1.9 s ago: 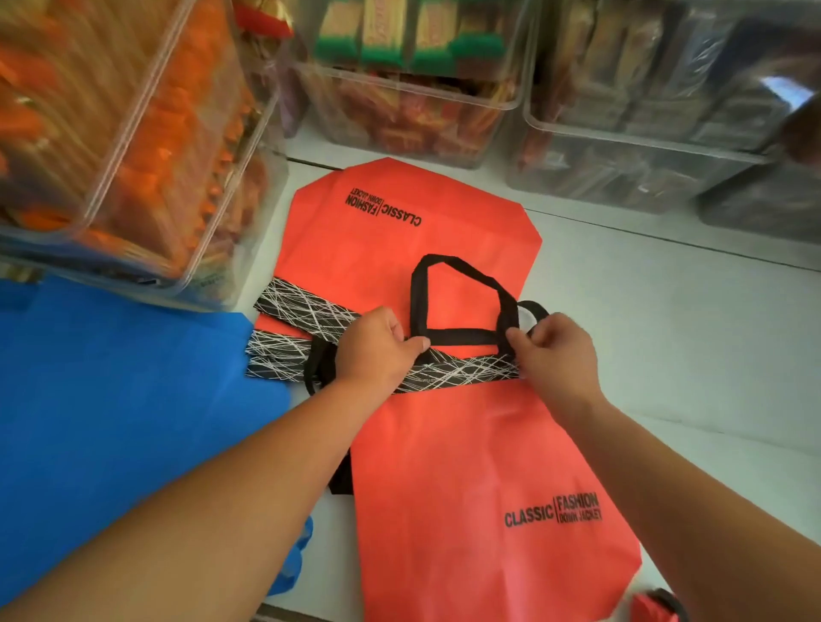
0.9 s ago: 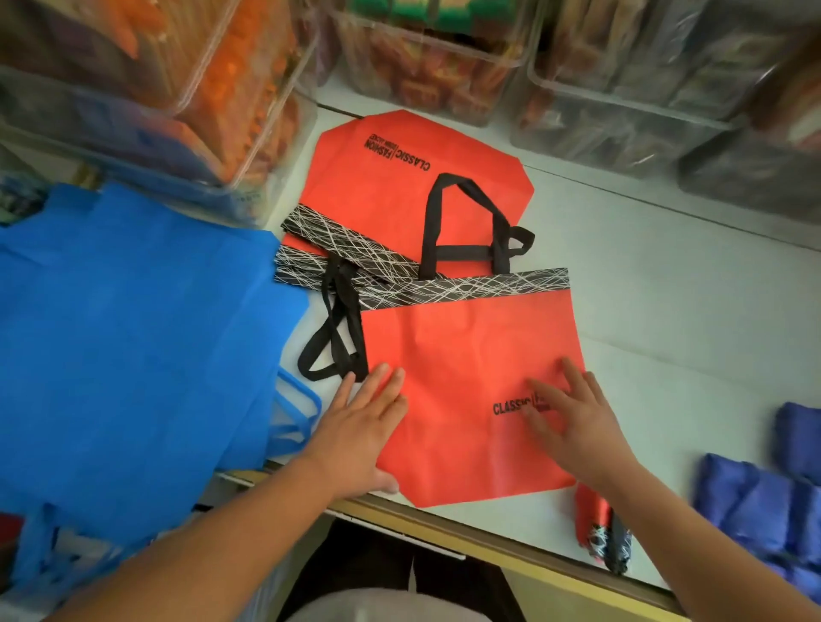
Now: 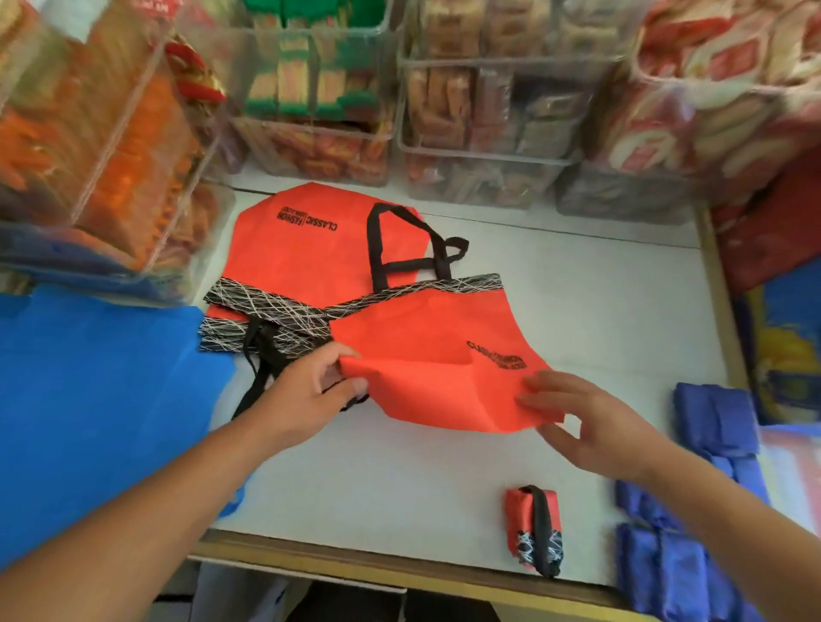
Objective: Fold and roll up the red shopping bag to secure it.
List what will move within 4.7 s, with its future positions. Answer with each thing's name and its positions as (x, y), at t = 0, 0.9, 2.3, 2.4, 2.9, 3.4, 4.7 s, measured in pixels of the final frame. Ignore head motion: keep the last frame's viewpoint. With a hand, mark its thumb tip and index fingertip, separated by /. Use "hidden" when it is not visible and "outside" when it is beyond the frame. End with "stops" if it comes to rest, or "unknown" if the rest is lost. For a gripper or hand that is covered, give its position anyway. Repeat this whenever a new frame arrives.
red shopping bag with black handles: (439, 357) (515, 392) (496, 384) (496, 385) (486, 390) (463, 419) (429, 429)
left hand: (363, 387)/(364, 373) (415, 404)/(416, 406) (435, 393)/(423, 396) (433, 385)/(417, 381) (421, 417)/(407, 377) (420, 459)/(402, 455) (353, 496)/(342, 487)
right hand: (533, 426)/(517, 391) (606, 453)/(616, 450) (563, 399)/(562, 399) (562, 380)/(571, 386) (543, 360)/(568, 361) (508, 374)/(528, 347) (405, 466)/(422, 381)

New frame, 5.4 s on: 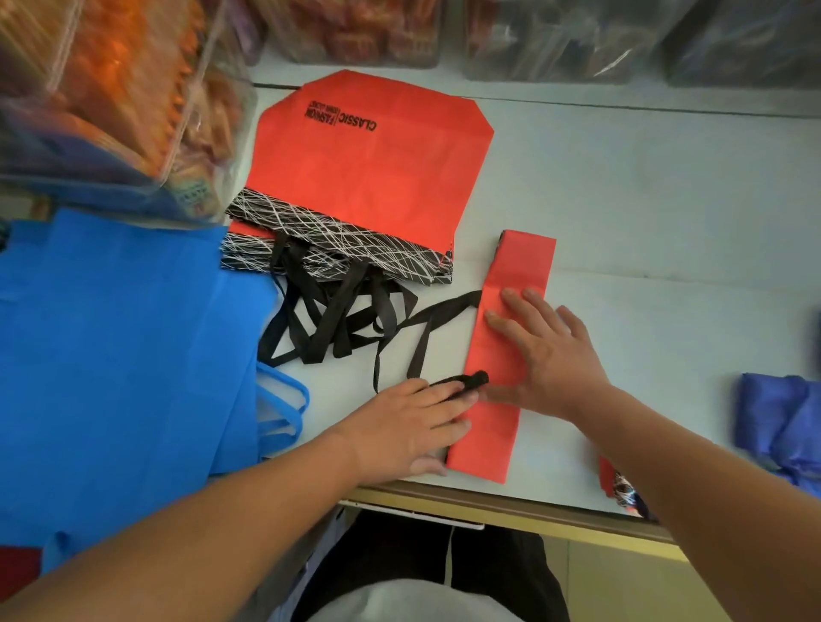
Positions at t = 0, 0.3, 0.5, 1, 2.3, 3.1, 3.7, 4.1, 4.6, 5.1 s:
red shopping bag with black handles: (500, 355) (508, 343) (508, 331) (511, 349) (490, 357) (498, 354) (548, 352) (546, 346) (541, 344) (538, 344)
left hand: (445, 462)/(462, 418) (482, 407)/(471, 408) (465, 349)/(477, 356) (492, 309)/(490, 295) (494, 342)/(460, 320) (425, 414)/(464, 372) (468, 428)/(461, 427) (448, 326)/(446, 347) (440, 360)/(451, 358) (458, 398)/(440, 390)
right hand: (481, 394)/(489, 313) (488, 381)/(488, 314) (517, 321)/(500, 308) (510, 324)/(530, 314) (500, 340)/(509, 334) (485, 343)/(481, 321) (543, 339)/(537, 313) (506, 344)/(543, 297) (497, 346)/(542, 296) (496, 348)/(540, 296)

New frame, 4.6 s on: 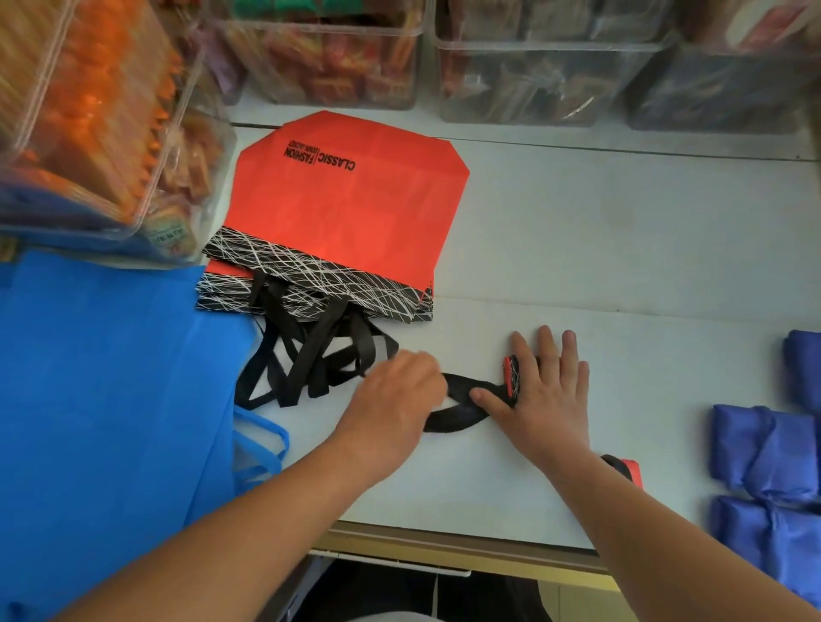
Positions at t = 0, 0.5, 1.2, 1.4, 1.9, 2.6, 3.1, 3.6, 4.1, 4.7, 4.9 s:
red shopping bag with black handles: (521, 381) (518, 382) (515, 378) (516, 377) (514, 381) (512, 383) (513, 383) (520, 383) (651, 506) outside outside
left hand: (422, 400)/(433, 399) (441, 441)/(422, 432) (437, 368)/(426, 380) (441, 371)/(431, 356) (441, 445)/(430, 439) (445, 373)/(433, 389) (450, 369)/(438, 387) (459, 375)/(445, 399) (575, 415)/(553, 438) outside outside
right hand: (479, 383)/(521, 332) (477, 386)/(519, 331) (478, 379)/(518, 335) (483, 378)/(519, 337) (476, 395)/(509, 334) (463, 401)/(506, 336) (492, 383)/(500, 345) (506, 368)/(544, 379) (618, 554)/(649, 517) outside outside

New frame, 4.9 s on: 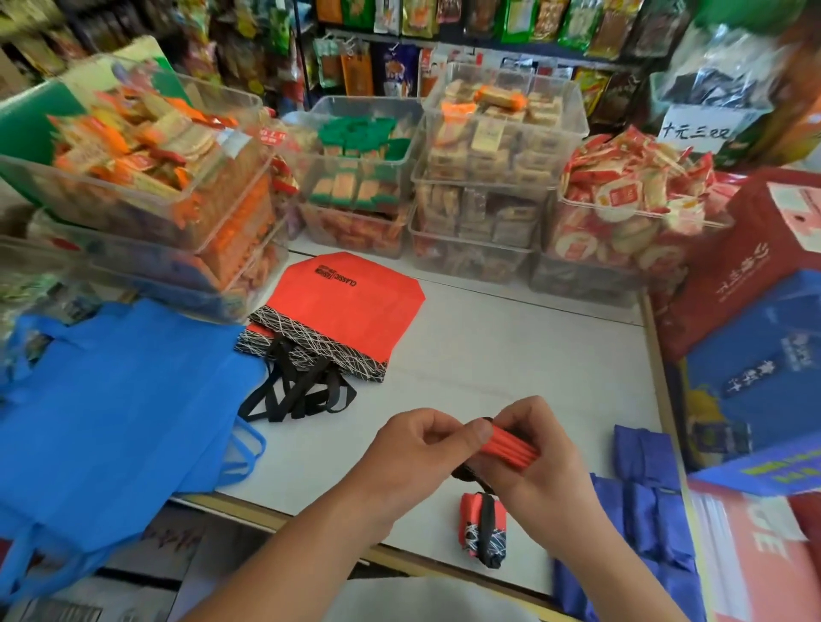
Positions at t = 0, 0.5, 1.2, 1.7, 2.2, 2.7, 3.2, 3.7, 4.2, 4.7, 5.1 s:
red shopping bag with black handles: (503, 448) (505, 467) (530, 463) (513, 452) (495, 446) (482, 463) stops
red shopping bag with black handles: (339, 314) (339, 314) (339, 314) (339, 314) (339, 314) (339, 314) (339, 314) (343, 313) (359, 313) (388, 341) (378, 362)
left hand: (487, 421)/(476, 440) (478, 445)/(480, 453) (506, 429)/(520, 413) (519, 435)/(514, 412) (458, 457)/(449, 454) (410, 459)/(406, 457) (337, 374)/(336, 375) (377, 373)/(346, 357) (345, 357)/(343, 364) (312, 366)/(322, 363) (295, 363)/(313, 352)
right hand: (471, 452)/(498, 435) (486, 473)/(493, 456) (513, 441)/(518, 424) (520, 445)/(513, 432) (504, 440)/(510, 426) (482, 451)/(486, 434) (395, 375)/(389, 388) (378, 379)/(370, 386) (392, 395)/(404, 384) (424, 368)/(431, 366) (398, 417)/(414, 380)

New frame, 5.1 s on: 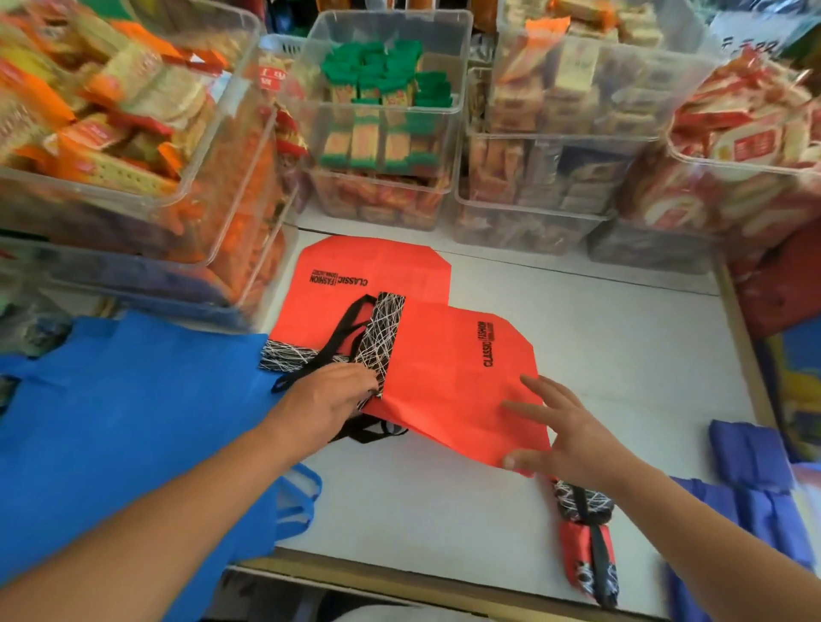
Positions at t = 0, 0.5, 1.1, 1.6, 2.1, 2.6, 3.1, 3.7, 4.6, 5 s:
red shopping bag with black handles: (446, 376) (448, 361) (417, 380) (415, 431) (418, 438) (417, 427) (419, 431) (422, 428) (434, 457) (437, 458)
left hand: (355, 395)/(377, 379) (349, 387)/(367, 357) (343, 437)/(362, 422) (315, 448)/(306, 463) (368, 481)/(383, 431) (346, 467)/(367, 444) (347, 428)/(363, 403) (356, 453)/(365, 415) (402, 499)/(390, 494) (403, 507)/(422, 479)
right hand: (506, 463)/(502, 401) (476, 418)/(485, 432) (471, 460)/(458, 422) (502, 439)/(512, 446) (495, 450)/(510, 417) (413, 475)/(418, 435) (476, 413)/(488, 414) (475, 396)/(501, 392) (418, 460)/(427, 414) (418, 460)/(425, 429)

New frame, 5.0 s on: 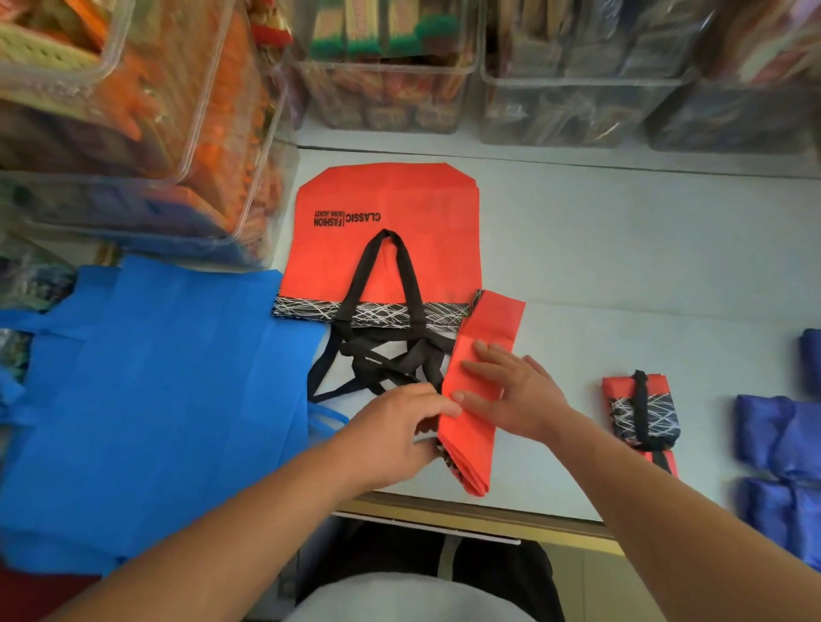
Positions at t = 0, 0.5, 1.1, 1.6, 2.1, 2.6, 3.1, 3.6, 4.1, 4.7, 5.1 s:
red shopping bag with black handles: (477, 389) (484, 373) (481, 372) (489, 374) (507, 401) (518, 397) (522, 415) (536, 427) (535, 431) (527, 423) (533, 408)
left hand: (444, 441)/(464, 411) (472, 354)/(461, 352) (445, 425)/(467, 386) (491, 357)/(464, 353) (485, 421)/(491, 400) (443, 445)/(462, 431) (467, 450)/(481, 440) (440, 495)/(466, 497) (461, 511)/(463, 511) (428, 418)/(426, 436) (448, 462)/(458, 458)
right hand: (456, 392)/(462, 358) (499, 341)/(506, 322) (497, 334)/(502, 326) (501, 359)/(495, 353) (517, 388)/(513, 368) (501, 399)/(492, 361) (508, 419)/(492, 383) (515, 434)/(497, 388) (496, 457)/(496, 389) (481, 424)/(493, 378) (498, 410)/(496, 368)

